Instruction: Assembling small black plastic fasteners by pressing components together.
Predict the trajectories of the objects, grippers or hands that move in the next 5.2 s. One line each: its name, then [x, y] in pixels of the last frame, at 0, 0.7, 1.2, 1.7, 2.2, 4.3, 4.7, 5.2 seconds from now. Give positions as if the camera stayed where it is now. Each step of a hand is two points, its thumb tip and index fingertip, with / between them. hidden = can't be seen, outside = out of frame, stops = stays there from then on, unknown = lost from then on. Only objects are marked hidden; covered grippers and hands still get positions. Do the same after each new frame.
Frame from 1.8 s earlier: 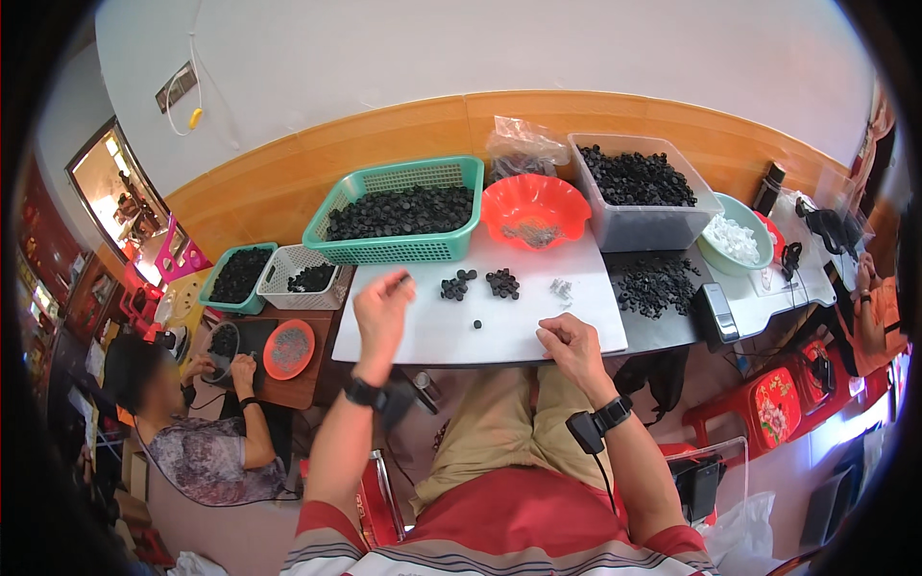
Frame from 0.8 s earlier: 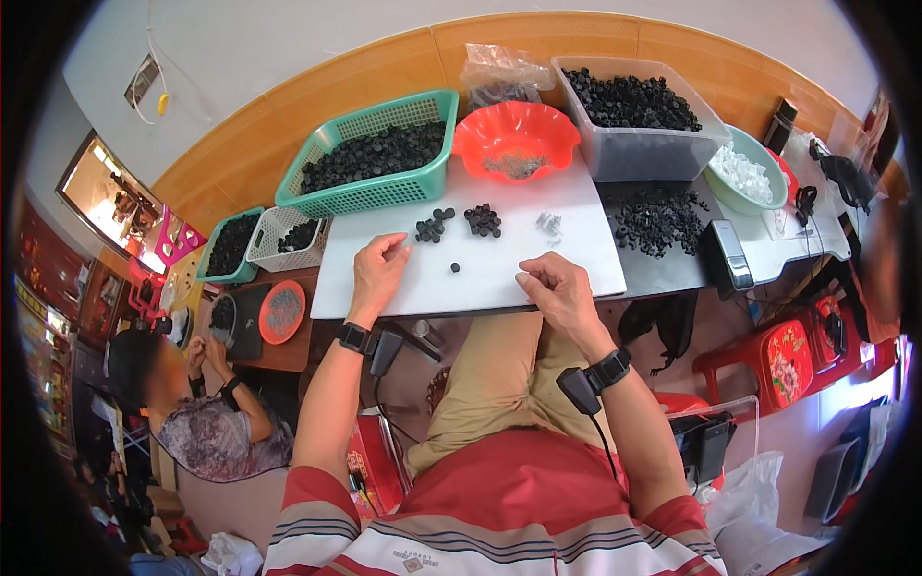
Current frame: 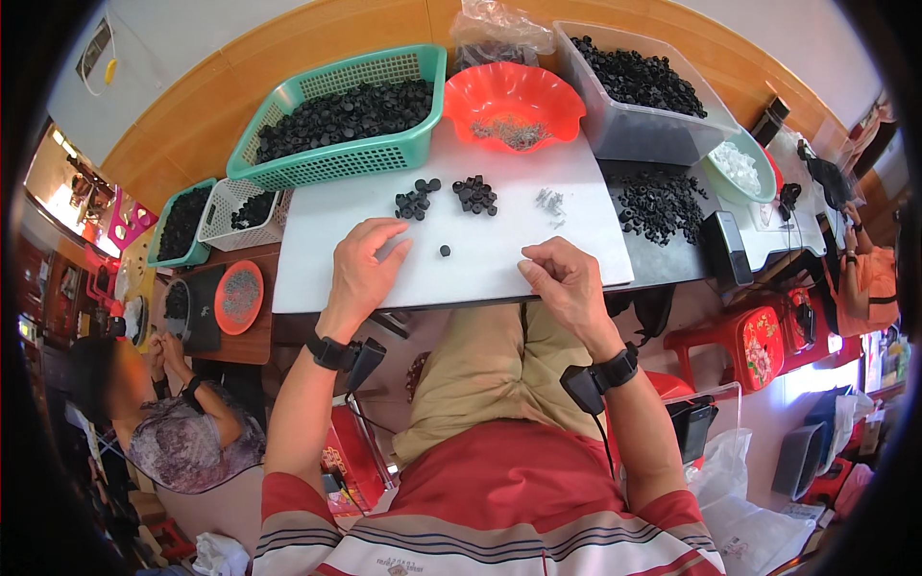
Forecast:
small metal spring: hidden hidden hidden hidden [564, 222] [553, 251] [548, 265] [542, 283]
left hand: [407, 246]/[402, 225] [445, 261]/[448, 246] [446, 261]/[447, 244] [446, 260]/[445, 243] [449, 263]/[448, 244] [531, 268]/[529, 260] [530, 277]/[526, 272] [539, 293]/[538, 287]
right hand: [523, 267]/[523, 257] [547, 257]/[548, 247] [576, 232]/[571, 223] [579, 232]/[577, 228] [583, 231]/[582, 226] [563, 260]/[567, 249] [563, 255]/[564, 243] [547, 284]/[543, 281]

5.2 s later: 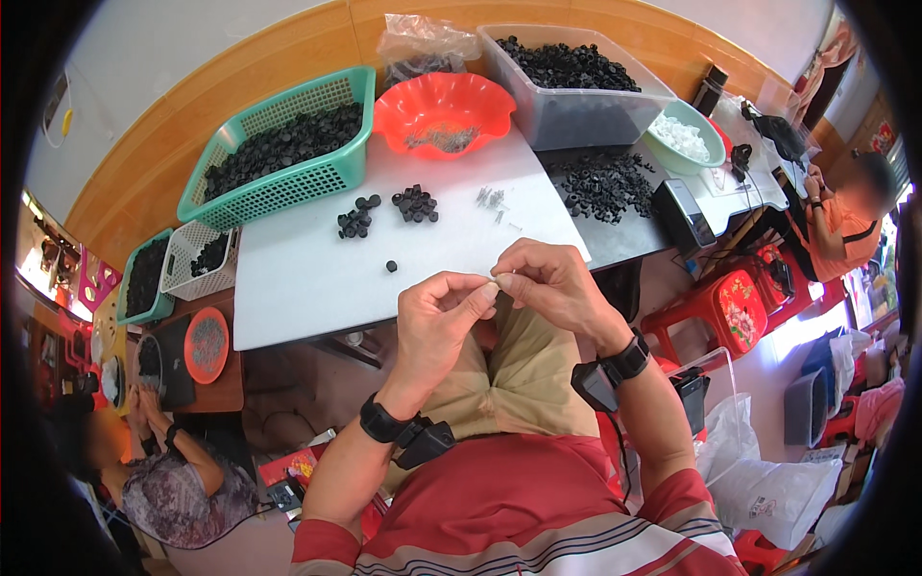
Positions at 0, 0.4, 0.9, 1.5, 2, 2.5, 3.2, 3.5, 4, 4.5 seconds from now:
black plastic cap: [392, 265] [392, 265] [392, 265] [392, 265] [392, 265] [403, 273] [421, 285] [436, 294] [442, 299] [452, 303]
small metal spring: [493, 279] [497, 293] [505, 295] [515, 296] [494, 268] [500, 278] [458, 285] [448, 293] [451, 299] [440, 295]
left hand: [491, 289]/[490, 284] [492, 302]/[494, 287] [487, 309]/[493, 298] [491, 324]/[494, 302] [662, 524]/[706, 526] [394, 282]/[395, 263] [410, 287]/[418, 276] [423, 295]/[433, 282] [430, 301]/[438, 289] [442, 308]/[446, 296]
right hand: [499, 280]/[494, 277] [507, 302]/[502, 291] [506, 318]/[498, 302] [524, 309]/[520, 300] [508, 278]/[503, 271] [510, 285]/[507, 278] [471, 296]/[467, 286] [458, 304]/[455, 294] stops

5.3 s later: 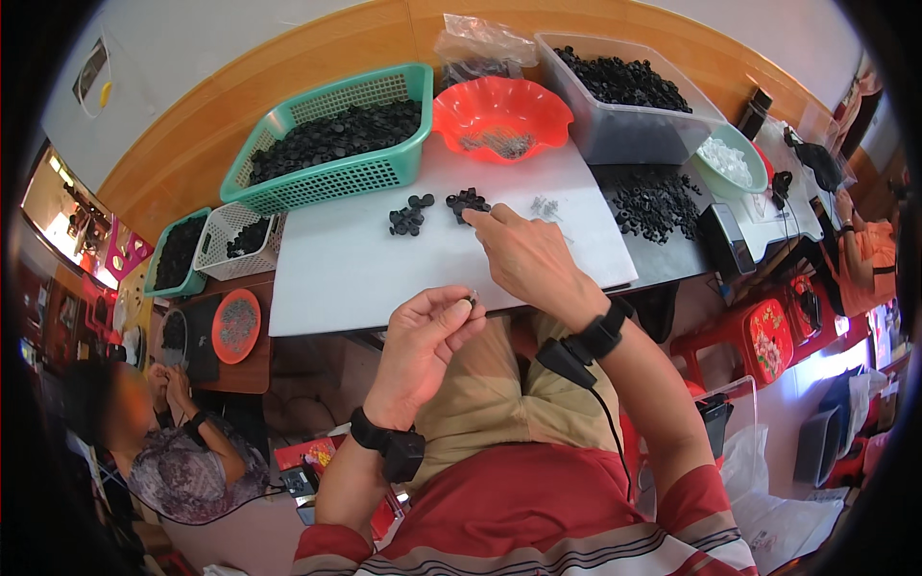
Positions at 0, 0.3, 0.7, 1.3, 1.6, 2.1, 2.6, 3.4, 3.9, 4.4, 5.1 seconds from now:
black plastic cap: [471, 301] [457, 307] [441, 299] [457, 302] [469, 303] [481, 305] [491, 304] [519, 289] [537, 278] [547, 280] [548, 275]
black plastic cap: hidden hidden [450, 226] [450, 226] [450, 226] [450, 226] [450, 226] [450, 226] [447, 228] [449, 233] [475, 266]
small metal spring: [474, 294] [460, 301] [443, 292] [454, 292] [467, 292] [477, 298] hidden hidden [527, 273] [537, 275] [538, 271]
left hand: [460, 306]/[465, 291] [447, 312]/[453, 300] [430, 304]/[435, 291] [439, 306]/[446, 293] [451, 306]/[460, 297] [464, 306]/[471, 285] [476, 303]/[486, 292] [492, 298]/[509, 292] [456, 241]/[445, 219] [455, 242]/[447, 232] [483, 274]/[478, 260]
right hand: [492, 240]/[475, 220] [484, 241]/[459, 225] [479, 255]/[470, 241] [466, 316]/[459, 295] [479, 311]/[474, 294] [490, 314]/[486, 298] [499, 313]/[489, 292] [504, 309]/[508, 287] [530, 289]/[541, 269] [541, 291]/[549, 271] [546, 284]/[546, 268]

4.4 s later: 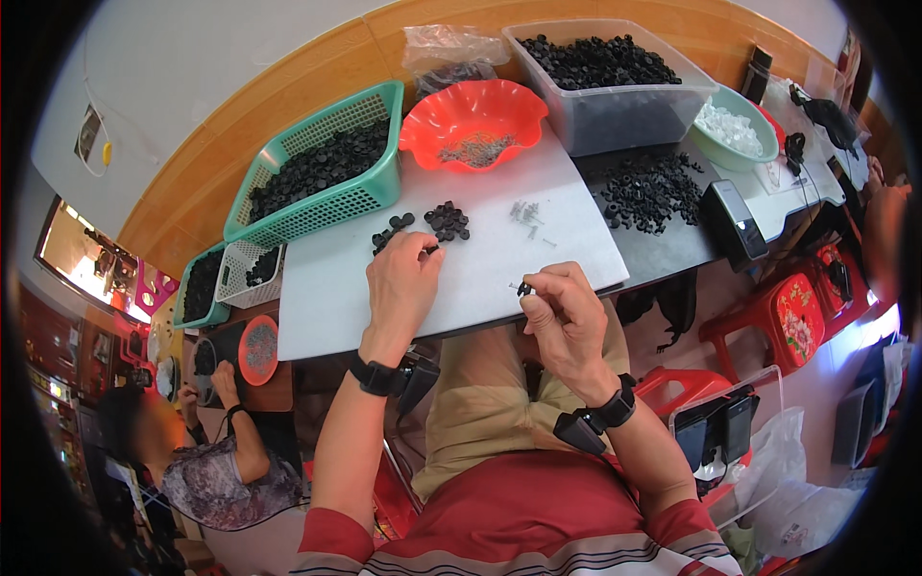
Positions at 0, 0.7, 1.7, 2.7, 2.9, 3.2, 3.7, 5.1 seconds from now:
black plastic cap: [524, 289] [522, 285] [492, 308] [484, 319] [486, 319] [490, 322] [492, 325] [512, 324]
black plastic cap: [431, 249] [452, 281] [467, 307] [475, 317] [476, 318] [481, 320] [485, 324] [508, 324]
left hand: [439, 256]/[431, 247] [462, 288]/[458, 274] [449, 307]/[462, 291] [459, 318]/[469, 303] [463, 320]/[472, 304] [469, 323]/[477, 306] [472, 326]/[479, 310] [506, 336]/[506, 307]
right hand: [520, 301]/[525, 281] [521, 295]/[520, 278] [493, 319]/[494, 298] [488, 330]/[485, 310] [490, 331]/[485, 309] [495, 331]/[487, 308] [505, 335]/[493, 311] [516, 334]/[521, 317]

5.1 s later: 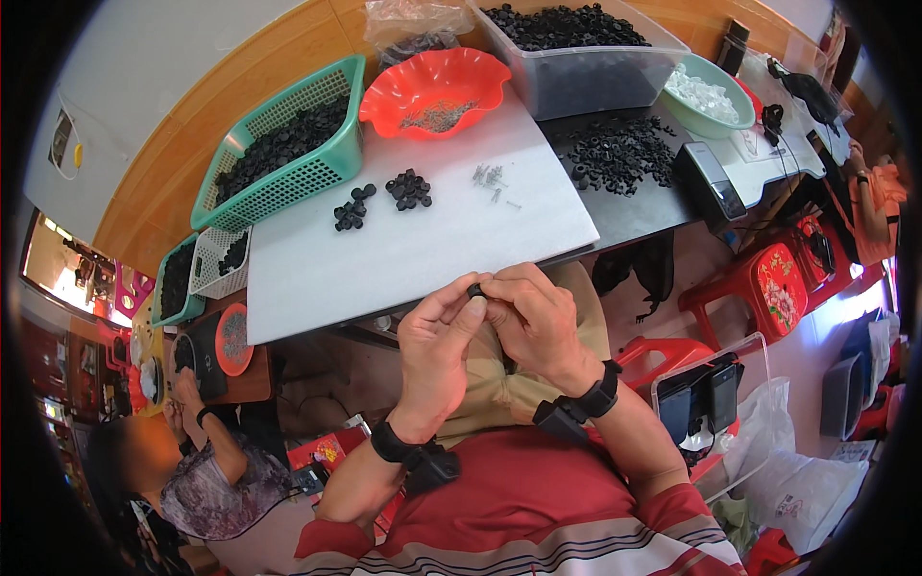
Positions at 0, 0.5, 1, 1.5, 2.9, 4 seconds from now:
black plastic cap: [478, 291] [452, 306] [442, 313] [443, 313] [411, 294] hidden
black plastic cap: [474, 291] [447, 305] [438, 313] [439, 313] [406, 295] hidden
left hand: [473, 305]/[472, 274] [437, 310]/[445, 287] [419, 308]/[430, 286] [420, 309]/[427, 299] [410, 300]/[410, 284] [359, 236]/[351, 217]
right hand: [483, 302]/[487, 283] [458, 335]/[457, 292] [443, 340]/[443, 302] [443, 334]/[442, 297] [468, 248]/[473, 240] [471, 248]/[474, 242]

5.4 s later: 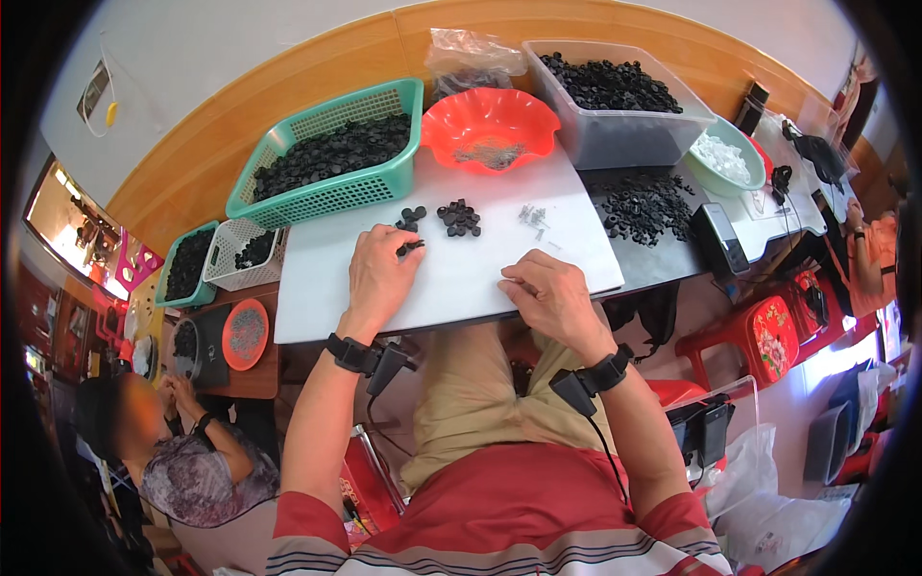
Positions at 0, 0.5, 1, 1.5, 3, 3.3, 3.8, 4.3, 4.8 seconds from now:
black plastic cap: [418, 245] [437, 251] [470, 272] [482, 279] [494, 294] [500, 298] [498, 293] [500, 291] [513, 267]
small metal spring: [553, 245] [553, 245] [537, 260] [519, 277] hidden hidden [496, 284] [501, 273] [506, 263]
left hand: [419, 253]/[413, 245] [436, 261]/[430, 250] [470, 280]/[471, 270] [483, 290]/[480, 274] [492, 304]/[492, 290] [491, 303]/[494, 291] [486, 289]/[494, 275] [485, 287]/[489, 279] [464, 254]/[461, 240]
right hand: [509, 285]/[509, 278] [572, 255]/[570, 244] [564, 247]/[561, 238] [534, 277]/[540, 261] [513, 305]/[504, 283] [507, 312]/[499, 285] [501, 307]/[502, 282] [501, 303]/[503, 284] [511, 279]/[519, 262]

